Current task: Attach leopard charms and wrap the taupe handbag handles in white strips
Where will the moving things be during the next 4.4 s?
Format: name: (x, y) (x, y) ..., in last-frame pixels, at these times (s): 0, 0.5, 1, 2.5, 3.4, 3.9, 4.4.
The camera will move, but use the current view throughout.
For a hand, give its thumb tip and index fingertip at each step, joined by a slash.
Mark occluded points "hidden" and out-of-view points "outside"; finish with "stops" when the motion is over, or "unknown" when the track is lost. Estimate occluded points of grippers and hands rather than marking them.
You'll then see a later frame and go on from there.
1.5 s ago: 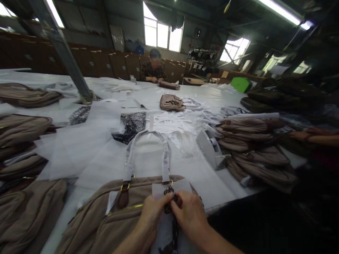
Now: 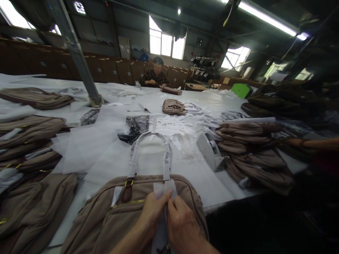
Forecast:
white foam wrapping sheet: (163, 212) (169, 219) (160, 225) (163, 217) hidden hidden (161, 198)
left hand: (173, 190)/(171, 193) (170, 188)/(169, 189) (168, 194)/(167, 197) (161, 206)/(163, 190) unknown
right hand: (172, 213)/(167, 206) (181, 237)/(176, 200) (168, 188)/(168, 196) (161, 186)/(163, 196) (219, 148)/(217, 155) (225, 151)/(225, 155) (230, 169)/(230, 176)

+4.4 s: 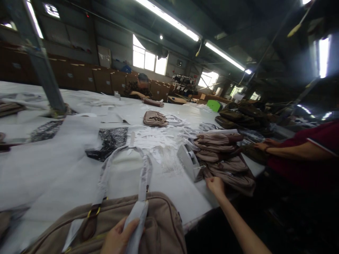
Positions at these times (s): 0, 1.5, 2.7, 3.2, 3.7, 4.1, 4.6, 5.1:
white foam wrapping sheet: (136, 224) (139, 241) hidden hidden (138, 232) (136, 251) outside outside
right hand: (208, 179)/(208, 186) (142, 208)/(149, 218) unknown

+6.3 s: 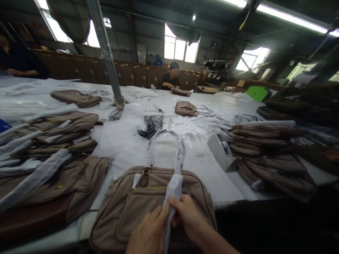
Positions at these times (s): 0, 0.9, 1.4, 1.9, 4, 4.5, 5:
left hand: (161, 223)/(170, 203) (159, 226)/(161, 213) unknown
right hand: (169, 195)/(169, 202) (170, 189)/(170, 201) (175, 186)/(170, 203) (169, 195)/(171, 199) (233, 150)/(234, 154) (239, 163)/(237, 168) (197, 200)/(197, 208)

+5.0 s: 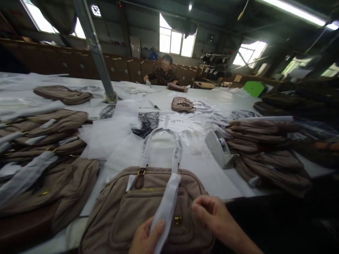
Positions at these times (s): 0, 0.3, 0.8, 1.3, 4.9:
right hand: (195, 202)/(195, 210) (167, 220)/(168, 231) (165, 216)/(174, 228) (172, 219)/(177, 216) unknown

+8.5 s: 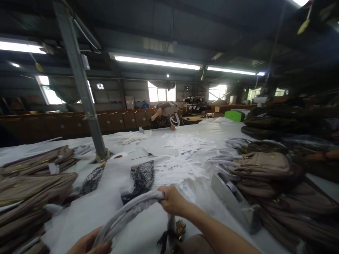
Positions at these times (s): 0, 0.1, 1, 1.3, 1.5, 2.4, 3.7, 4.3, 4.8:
taupe handbag: (193, 247) (192, 242) (178, 218) (178, 218) (180, 219) (193, 247) outside outside outside
narrow white strip: hidden hidden (175, 177) (175, 174) (173, 175) (141, 202) (133, 187) (138, 192) (138, 187)
right hand: (158, 200)/(156, 202) (160, 202)/(157, 203) (171, 182)/(172, 181) (174, 173)/(173, 174) (173, 172)/(172, 176) (143, 209)/(147, 209) (132, 187)/(136, 199) (133, 192)/(138, 198) (138, 194)/(136, 191)

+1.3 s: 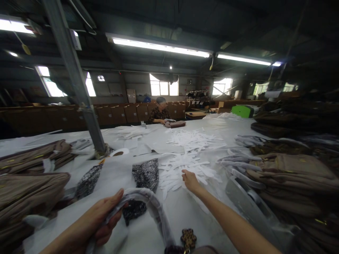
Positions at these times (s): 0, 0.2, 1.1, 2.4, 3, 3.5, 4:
taupe handbag: (199, 250) outside outside outside outside hidden hidden
narrow white strip: (183, 176) (181, 178) (146, 232) (134, 218) (143, 233) (143, 220) (139, 199)
left hand: (127, 191)/(122, 210) (124, 190)/(120, 213) (143, 227)/(140, 249) (131, 223)/(132, 222) (137, 236)/outside (152, 219)/(142, 221) (135, 179)/(136, 185)
right hand: (182, 175)/(181, 176) (182, 174)/(180, 179) (150, 245)/(154, 237) (132, 220)/(139, 236) (134, 240)/(142, 237) (142, 237)/(139, 229) (148, 221)/(146, 222)

